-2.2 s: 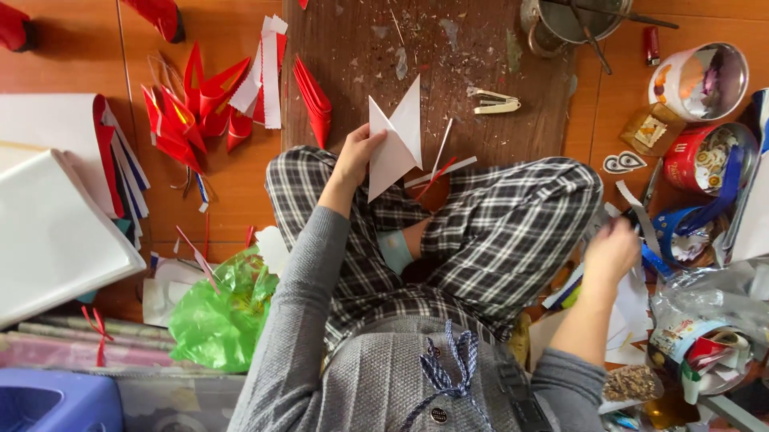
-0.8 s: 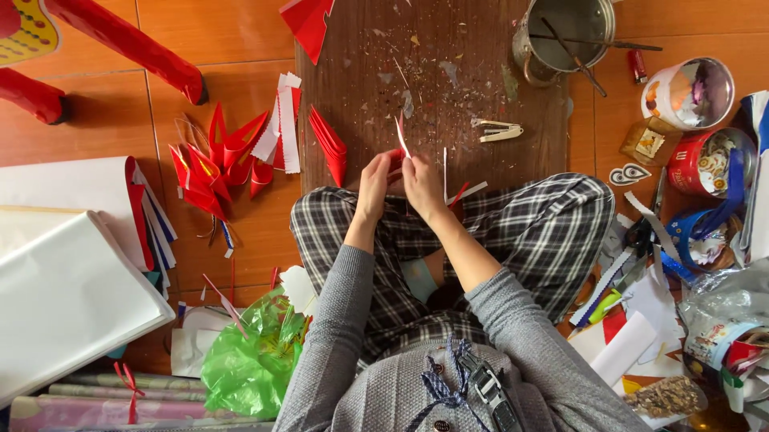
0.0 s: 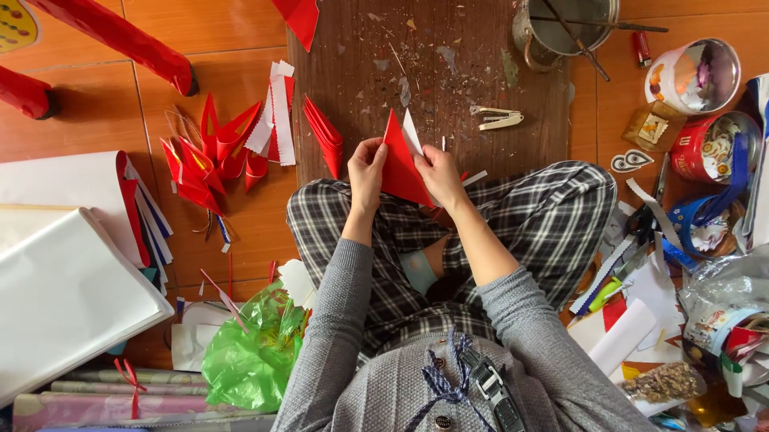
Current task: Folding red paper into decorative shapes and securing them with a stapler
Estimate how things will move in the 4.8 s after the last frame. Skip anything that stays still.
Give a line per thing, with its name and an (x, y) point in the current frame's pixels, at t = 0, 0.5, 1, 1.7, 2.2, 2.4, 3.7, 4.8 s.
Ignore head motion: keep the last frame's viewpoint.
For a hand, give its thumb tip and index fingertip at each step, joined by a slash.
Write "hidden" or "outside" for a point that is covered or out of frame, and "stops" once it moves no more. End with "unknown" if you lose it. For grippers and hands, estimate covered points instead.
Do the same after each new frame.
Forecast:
red paper sheet with white back: (402, 162) (403, 167) (410, 172) (413, 181) (487, 188) (510, 220) (504, 310) (483, 249)
left hand: (386, 143)/(386, 140) (394, 148)/(392, 149) (406, 156)/(406, 151) (407, 154)/(409, 147) (464, 193)/(457, 160) (502, 233)/(499, 231) (478, 317)/(489, 310) (504, 258)/(492, 256)
right hand: (412, 156)/(411, 167) (408, 158)/(402, 173) (411, 143)/(415, 142) (417, 139)/(421, 142) (545, 164)/(545, 164) (572, 193)/(570, 189) (572, 279)/(570, 288) (487, 223)/(486, 216)

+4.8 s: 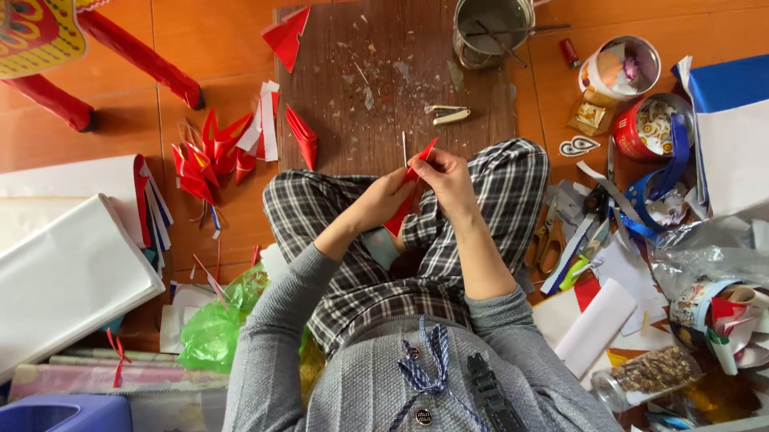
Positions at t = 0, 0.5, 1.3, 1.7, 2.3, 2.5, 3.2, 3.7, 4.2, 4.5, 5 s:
red paper sheet with white back: (408, 186) (406, 196) (425, 190) (430, 200) (443, 180) (438, 166) (457, 173) (468, 174) (527, 191) (555, 206) (504, 171)
gold-handled scissors: (544, 241) (544, 241) (544, 241) (544, 241) (552, 231) (565, 220) (475, 230) (478, 235) (538, 250) (561, 250) (558, 261)
left hand: (424, 189)/(418, 194) (421, 184)/(415, 202) (406, 195)/(407, 181) (434, 194)/(433, 193) (449, 168)/(446, 169) (441, 156)/(438, 154) (464, 163)/(453, 147) (476, 162)/(468, 157) (534, 187)/(529, 180) (567, 207)/(565, 201) (504, 142)/(505, 137)
right hand: (408, 161)/(410, 159) (424, 149)/(425, 155) (428, 164)/(433, 172) (570, 183)/(569, 186) (535, 257)/(561, 229) (539, 236)/(581, 216) (451, 231)/(457, 203) (459, 225)/(459, 207) (525, 250)/(518, 220) (546, 250)/(543, 230) (544, 270)/(559, 262)

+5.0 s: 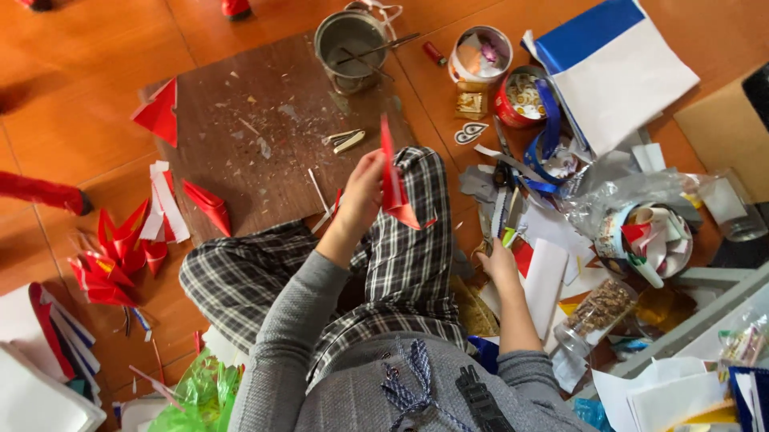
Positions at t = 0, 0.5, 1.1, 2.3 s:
red paper sheet with white back: (395, 186) (286, 223) (255, 227) (153, 104)
thin white and red paper scraps: (326, 208) (326, 208) (327, 188) hidden
left hand: (387, 160)/(389, 153) (281, 212)/(275, 200) (249, 217)/(247, 214) (154, 127)/(125, 114)
right hand: (479, 253)/(489, 240) (467, 163)/(464, 152) (327, 204)/(331, 206) (401, 134)/(400, 133)

